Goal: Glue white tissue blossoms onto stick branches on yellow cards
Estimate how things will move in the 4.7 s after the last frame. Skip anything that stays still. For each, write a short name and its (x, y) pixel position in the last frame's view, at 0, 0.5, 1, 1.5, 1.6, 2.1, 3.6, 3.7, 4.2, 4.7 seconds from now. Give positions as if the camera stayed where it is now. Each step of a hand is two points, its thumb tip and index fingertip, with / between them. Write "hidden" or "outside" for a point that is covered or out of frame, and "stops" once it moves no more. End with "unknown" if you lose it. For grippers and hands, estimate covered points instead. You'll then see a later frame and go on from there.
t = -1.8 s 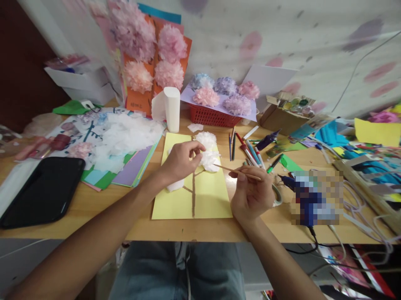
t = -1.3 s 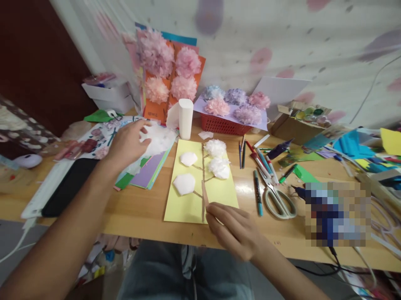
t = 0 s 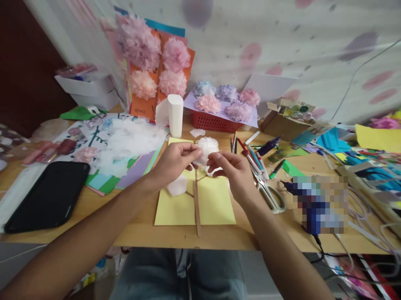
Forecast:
small white tissue piece: (203, 157) (203, 161) (203, 163) (204, 163) (204, 164) (201, 166) (204, 168) (204, 169) (203, 163) (207, 162)
left hand: (205, 151)/(203, 159) (207, 156)/(205, 160) (203, 161)/(202, 160) (202, 160)/(202, 163) (204, 162)/(202, 163) (203, 166)/(203, 157) (202, 167)/(203, 167) (201, 167)/(203, 168) (205, 167)/(204, 161) (212, 168)/(208, 166)
right hand: (213, 152)/(208, 159) (206, 159)/(208, 162) (209, 162)/(207, 161) (211, 162)/(208, 163) (208, 162)/(208, 162) (201, 169)/(203, 169) (208, 162)/(207, 166) (206, 164)/(206, 166) (205, 166)/(206, 162) (209, 162)/(211, 161)

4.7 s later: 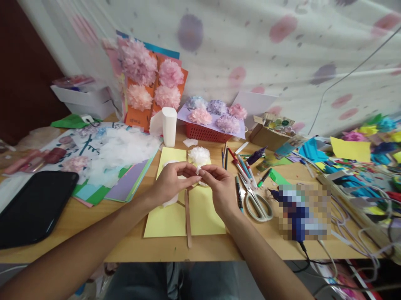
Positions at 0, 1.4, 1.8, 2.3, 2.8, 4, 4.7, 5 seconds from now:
wooden craft stick: (188, 218) (188, 218) (188, 218) (188, 218) (188, 218) (230, 189) (227, 177) (223, 173)
small white tissue piece: (199, 172) (202, 170) (210, 166) (209, 169) (199, 176) (199, 172) (198, 170) (202, 175)
left hand: (203, 178)/(199, 176) (204, 170)/(200, 174) (210, 171)/(207, 163) (213, 168)/(209, 171) (198, 177)/(199, 180) (197, 174)/(197, 177) (197, 171)/(196, 174) (202, 177)/(201, 179)
right hand: (200, 171)/(202, 171) (202, 170)/(205, 168) (214, 165)/(216, 161) (211, 166)/(214, 163) (209, 214)/(202, 216) (232, 194)/(230, 198) (228, 176)/(228, 181) (223, 174)/(223, 179)

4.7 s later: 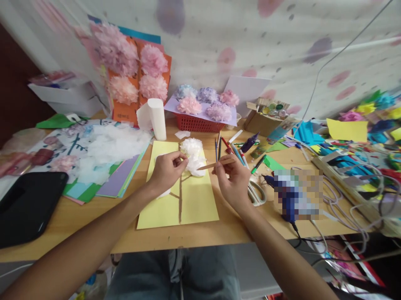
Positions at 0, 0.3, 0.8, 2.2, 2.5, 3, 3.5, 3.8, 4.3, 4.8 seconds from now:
wooden craft stick: (215, 164) (211, 161) (220, 164) (209, 166) (208, 165) (199, 160) (195, 161) (197, 161) (201, 159) (209, 157)
small white tissue piece: (189, 161) (193, 165) (192, 165) stops
left hand: (187, 161)/(186, 165) (193, 167)/(193, 169) (188, 168)/(189, 170) (189, 169)/(190, 172) stops
right hand: (217, 163)/(217, 168) (212, 162)/(213, 167) (221, 165)/(221, 169) (211, 167)/(210, 171) (210, 166)/(209, 171) (203, 161)/(202, 166) (199, 162)/(198, 167) (200, 161)/(200, 166) (204, 160)/(204, 165) (213, 156)/(212, 161)

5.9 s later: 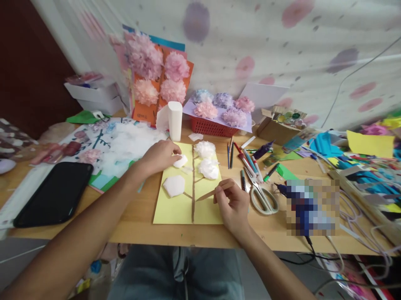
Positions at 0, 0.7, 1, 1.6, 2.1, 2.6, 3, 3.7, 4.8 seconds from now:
small white tissue piece: (180, 157) (199, 158) (203, 176) (205, 175) (204, 174) (203, 174) (203, 174) (204, 178) (210, 187)
left hand: (179, 157)/(181, 156) (201, 162)/(199, 166) (208, 169)/(206, 178) (206, 174)/(206, 173) (204, 171)/(205, 172) (204, 170)/(204, 173) (206, 173)/(206, 167) (207, 171)/(204, 179) (214, 189)/(209, 189)
right hand: (218, 188)/(218, 198) (221, 190)/(230, 208) (205, 173)/(206, 174) (209, 174)/(207, 172) (208, 174)/(206, 172) (211, 179)/(204, 177) (205, 175)/(206, 174) (206, 177)/(207, 178) (210, 184)/(211, 187)

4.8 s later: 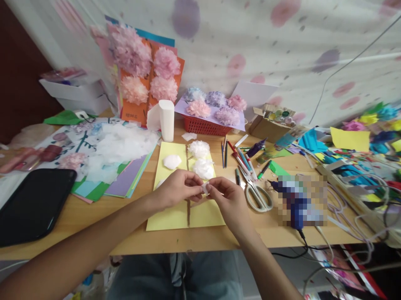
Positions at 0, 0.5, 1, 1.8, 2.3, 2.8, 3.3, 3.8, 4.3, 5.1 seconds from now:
wooden craft stick: (203, 201) (203, 201) (203, 201) (203, 201) (204, 200) (229, 184) (231, 168) (238, 187) (234, 174) (223, 173)
small white tissue piece: (206, 188) (205, 189) (206, 196) (211, 190) (202, 179) (203, 170) (200, 171) (206, 176) (205, 172) (205, 171)
left hand: (210, 190)/(205, 190) (208, 186)/(204, 185) (209, 195)/(206, 195) (214, 192)/(209, 193) (201, 181)/(202, 186) (199, 171)/(199, 178) (196, 170)/(197, 175) (202, 179)/(202, 185) (201, 174)/(201, 178) (202, 172)/(201, 176)
right hand: (205, 185)/(206, 189) (207, 188)/(206, 187) (207, 193)/(207, 192) (214, 186)/(216, 187) (217, 201)/(209, 200) (225, 185)/(222, 188) (230, 167)/(228, 170) (240, 181)/(236, 173) (226, 172)/(222, 176) (219, 172)/(215, 175)

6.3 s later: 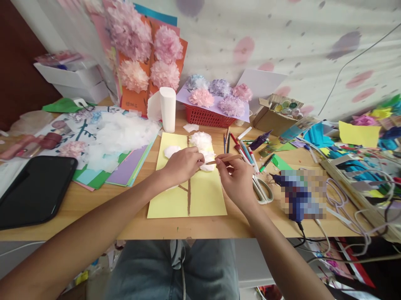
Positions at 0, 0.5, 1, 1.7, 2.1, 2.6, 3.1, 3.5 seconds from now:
wooden craft stick: (219, 161) (217, 159) (215, 157) (210, 153) (211, 152) (213, 151) stops
left hand: (200, 162)/(201, 168) (198, 161)/(199, 167) (195, 161)/(199, 165) (193, 161)/(196, 163) (200, 163)/(198, 160) (198, 164)/(198, 166) stops
right hand: (218, 161)/(215, 164) (215, 159)/(212, 162) (212, 158)/(209, 163) (210, 155)/(207, 162) (209, 154)/(208, 160) (211, 153)/(209, 158) stops

